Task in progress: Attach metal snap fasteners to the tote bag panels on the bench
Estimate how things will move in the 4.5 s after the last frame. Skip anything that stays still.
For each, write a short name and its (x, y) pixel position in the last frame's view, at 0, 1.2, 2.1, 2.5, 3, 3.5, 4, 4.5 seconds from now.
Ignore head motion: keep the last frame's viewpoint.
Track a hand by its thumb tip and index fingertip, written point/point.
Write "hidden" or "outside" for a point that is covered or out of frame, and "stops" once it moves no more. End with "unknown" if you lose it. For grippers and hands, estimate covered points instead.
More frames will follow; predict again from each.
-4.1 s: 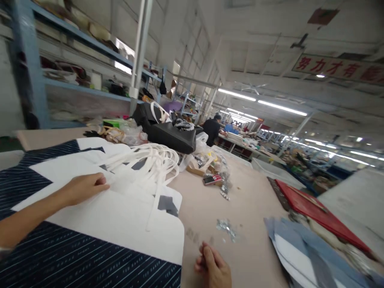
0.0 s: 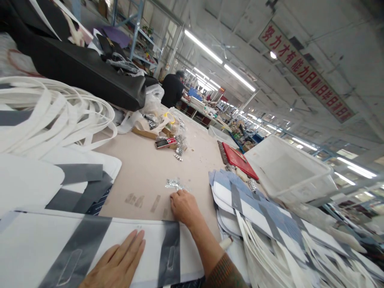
navy and white tote bag panel: (102, 254) (83, 273) (85, 271) (84, 269) (84, 270) (83, 268) (90, 265) (77, 268)
white-handled awl: (226, 242) (226, 242) (226, 242) (226, 242) (226, 242) (221, 248) (216, 254) (176, 219)
left hand: (137, 281)/(146, 243) (142, 272)/(143, 240) (134, 263)/(140, 237) (134, 264)/(141, 235) (135, 262)/(141, 232) (136, 258)/(142, 230) (135, 256)/(142, 232) (134, 255)/(142, 232)
right hand: (174, 199)/(171, 200) (144, 223)/(142, 227) (146, 224)/(145, 232) (146, 223)/(144, 232) (146, 223)/(146, 233) (196, 223)/(191, 216) (218, 255)/(215, 251) (195, 198)/(194, 204)

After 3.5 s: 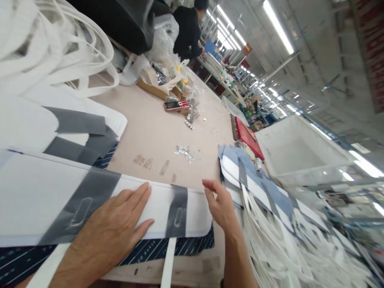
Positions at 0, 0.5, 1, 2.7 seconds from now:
navy and white tote bag panel: (96, 216) (105, 214) (100, 218) (112, 222)
white-handled awl: (223, 214) (218, 217) (187, 186) (161, 188)
left hand: (146, 213)/(151, 191) (146, 211)/(151, 192) (145, 211)/(152, 192) (141, 213)/(153, 200)
right hand: (205, 191)/(200, 184) (221, 219)/(217, 215) (210, 169)/(207, 175) (139, 171)/(138, 190)

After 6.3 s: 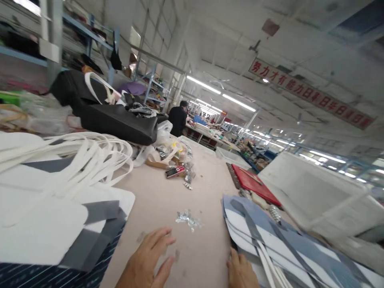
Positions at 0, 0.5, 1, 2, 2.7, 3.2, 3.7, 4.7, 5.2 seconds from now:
navy and white tote bag panel: (30, 248) (30, 248) (30, 248) (30, 248) (30, 248) outside outside outside outside
stack of metal snap fasteners: (188, 186) (188, 186) (184, 188) outside outside outside outside outside (6, 219)
left hand: (165, 254)/(172, 242) (171, 226)/(172, 226) (168, 221)/(170, 208) outside outside outside unknown
right hand: (234, 261)/(228, 251) (198, 197)/(197, 194) (186, 193)/(186, 193) outside (71, 264)/(75, 269) (52, 268)/(43, 269) (126, 259)/(120, 261) (142, 267)/(143, 267) (103, 239)/(95, 241)

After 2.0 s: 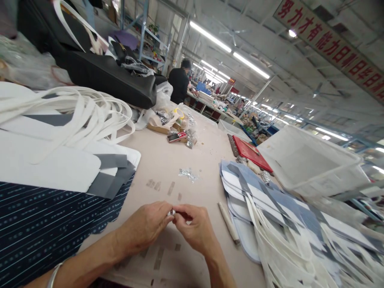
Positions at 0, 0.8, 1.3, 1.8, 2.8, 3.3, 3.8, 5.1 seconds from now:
navy and white tote bag panel: (39, 184) (39, 184) outside outside outside outside outside (116, 267)
stack of metal snap fasteners: (172, 213) (21, 212) outside outside outside (20, 157) (20, 163) (146, 204)
metal snap fastener: (175, 212) hidden hidden hidden hidden hidden hidden (152, 265)
left hand: (171, 215)/(171, 220) (66, 203)/(70, 214) (3, 201)/(16, 210) unknown
right hand: (179, 217)/(167, 212) (94, 191)/(98, 195) (79, 192)/(73, 193) (138, 194)/(133, 195) (151, 198)/(152, 200) (116, 179)/(110, 179) (107, 160)/(101, 163) (156, 263)/(150, 266)

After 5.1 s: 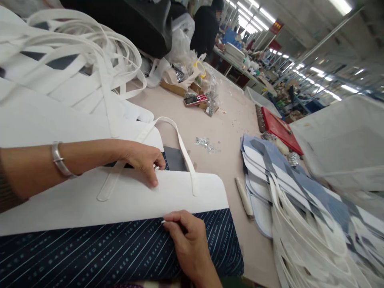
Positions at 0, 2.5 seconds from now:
metal snap fastener: (164, 222) (154, 216)
left hand: (154, 186)/(153, 181) (159, 197)/(151, 198)
right hand: (168, 221)/(162, 223) (160, 213)/(157, 220)

